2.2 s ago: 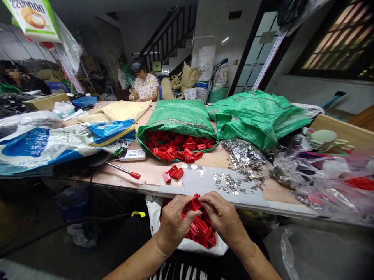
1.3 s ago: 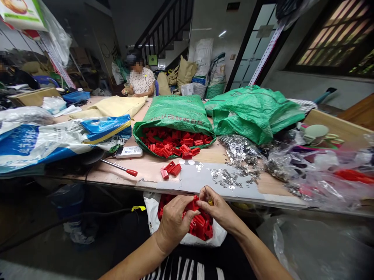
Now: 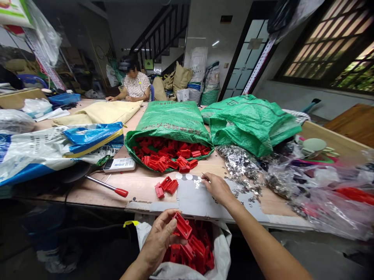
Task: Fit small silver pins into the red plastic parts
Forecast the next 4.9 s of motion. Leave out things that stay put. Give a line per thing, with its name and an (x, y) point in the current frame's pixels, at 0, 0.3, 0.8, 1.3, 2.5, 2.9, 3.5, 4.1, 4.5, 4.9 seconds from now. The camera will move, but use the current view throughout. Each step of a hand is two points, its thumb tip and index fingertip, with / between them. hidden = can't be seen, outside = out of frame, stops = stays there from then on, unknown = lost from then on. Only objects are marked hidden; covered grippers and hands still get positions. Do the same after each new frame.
red plastic part: (182, 226) (180, 223) (180, 211) (181, 209) (180, 205) (180, 206) (181, 208) (179, 209) (181, 209) (181, 207)
left hand: (176, 218)/(180, 213) (175, 215)/(178, 210) (178, 207)/(178, 199) (181, 205)/(181, 195) (185, 212)/(186, 199) (186, 213)/(186, 200) (184, 213)/(187, 200) (186, 215)/(184, 204) (186, 215)/(187, 204) (186, 215)/(188, 200)
right hand: (205, 180)/(202, 179) (201, 178)/(199, 178) (190, 196)/(192, 200) (190, 214)/(189, 220) (194, 212)/(188, 211) (193, 212)/(188, 213) (193, 211)/(188, 215) (196, 216)/(190, 214) stops

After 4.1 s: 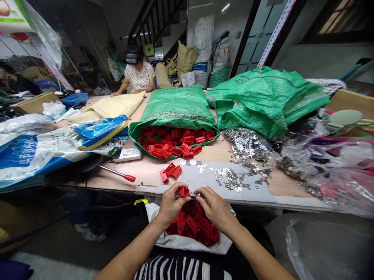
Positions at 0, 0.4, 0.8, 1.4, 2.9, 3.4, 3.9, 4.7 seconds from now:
red plastic part: (183, 192) (185, 191) (186, 190) (186, 191) (185, 191) (188, 194) (188, 199) hidden
left hand: (190, 197)/(188, 187) (190, 197)/(191, 187) (190, 197)/(192, 184) (192, 197)/(192, 185) (192, 197)/(191, 187) (185, 189)/(183, 193) (183, 190)/(188, 192) (177, 190)/(175, 182)
right hand: (199, 197)/(194, 196) (198, 196)/(194, 197) (199, 196)/(196, 198) (198, 196)/(195, 198) (197, 195)/(193, 195) (196, 202)/(189, 187) (195, 205)/(187, 193) (212, 204)/(204, 200)

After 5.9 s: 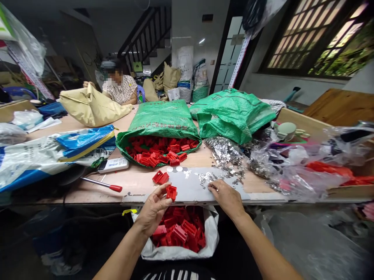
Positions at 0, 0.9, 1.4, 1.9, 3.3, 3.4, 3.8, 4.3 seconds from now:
red plastic part: (171, 192) (182, 205) (185, 211) (187, 214) (183, 208) (184, 209) (182, 212) (175, 203)
thin metal pick tool: hidden hidden hidden hidden (196, 200) (197, 200) (197, 204) (195, 192)
left hand: (172, 199)/(169, 184) (184, 215)/(184, 198) (186, 222)/(186, 201) (188, 223)/(187, 205) (184, 214)/(186, 202) (185, 215)/(187, 204) (185, 219)/(184, 207) (175, 206)/(174, 198)
right hand: (211, 187)/(209, 188) (191, 198)/(190, 201) (191, 202)/(188, 206) (190, 206)/(190, 213) (188, 204)/(188, 198) (189, 206)/(188, 200) (191, 212)/(187, 206) (184, 195)/(184, 192)

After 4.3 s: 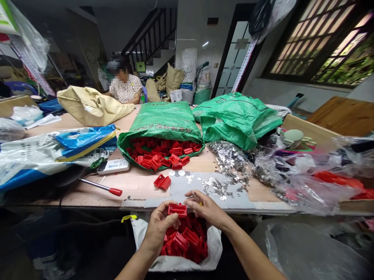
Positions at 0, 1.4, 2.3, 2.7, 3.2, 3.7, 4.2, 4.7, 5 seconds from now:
red plastic part: (178, 210) (172, 202) (178, 200) (177, 197) (177, 197) (178, 198) (177, 198) (178, 204) (179, 206)
thin metal pick tool: (198, 199) (198, 183) hidden hidden (187, 203) (186, 204) (185, 203) hidden hidden
left hand: (178, 213)/(177, 204) (172, 202)/(170, 188) (181, 206)/(178, 191) (182, 204)/(182, 191) (182, 204)/(182, 192) (183, 205)/(184, 192) (181, 204)/(182, 193) (177, 197)/(174, 203) (177, 199)/(176, 202)
right hand: (187, 201)/(186, 198) (189, 186)/(190, 187) (187, 206)/(186, 199) (190, 203)/(184, 198) (191, 204)/(185, 204) (190, 205)/(185, 206) (188, 204)/(183, 202) (186, 210)/(179, 198) (187, 207)/(179, 203)

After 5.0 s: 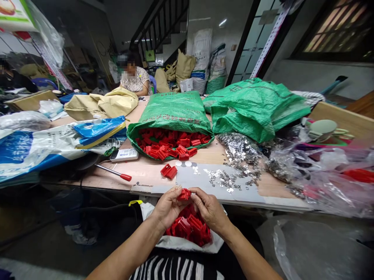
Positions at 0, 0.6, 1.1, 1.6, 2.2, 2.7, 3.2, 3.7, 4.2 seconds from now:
red plastic part: (172, 173) (172, 173) (173, 173) (177, 178) (184, 188) (186, 190) (186, 190) (188, 195) (190, 198)
left hand: (182, 188)/(182, 191) (185, 190)/(183, 191) (173, 179)/(173, 174) (177, 180)/(176, 181) (187, 191)/(180, 189) (190, 195)/(182, 182) (188, 195)/(187, 188) (188, 198)/(191, 194) (190, 200)/(193, 196)
right hand: (192, 195)/(185, 192) (197, 190)/(190, 193) (202, 192)/(196, 194) (219, 187)/(218, 186) (217, 184)/(217, 185) (219, 186)/(218, 184) (205, 188)/(205, 190) (196, 194)/(193, 198) (198, 193)/(200, 193)

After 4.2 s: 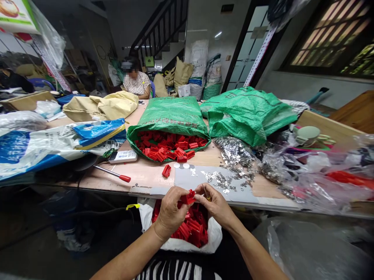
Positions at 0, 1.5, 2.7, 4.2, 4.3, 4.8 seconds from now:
red plastic part: (188, 198) (180, 193) (177, 189) (179, 187) (179, 186) (179, 190)
left hand: (188, 200)/(191, 195) (184, 197)/(178, 189) (179, 188)/(178, 178) (185, 190)/(183, 180) stops
right hand: (196, 193)/(197, 193) (202, 175)/(199, 174) (190, 196)/(182, 193) (189, 195)/(184, 191) (188, 196)/(182, 193) (188, 197)/(185, 199)

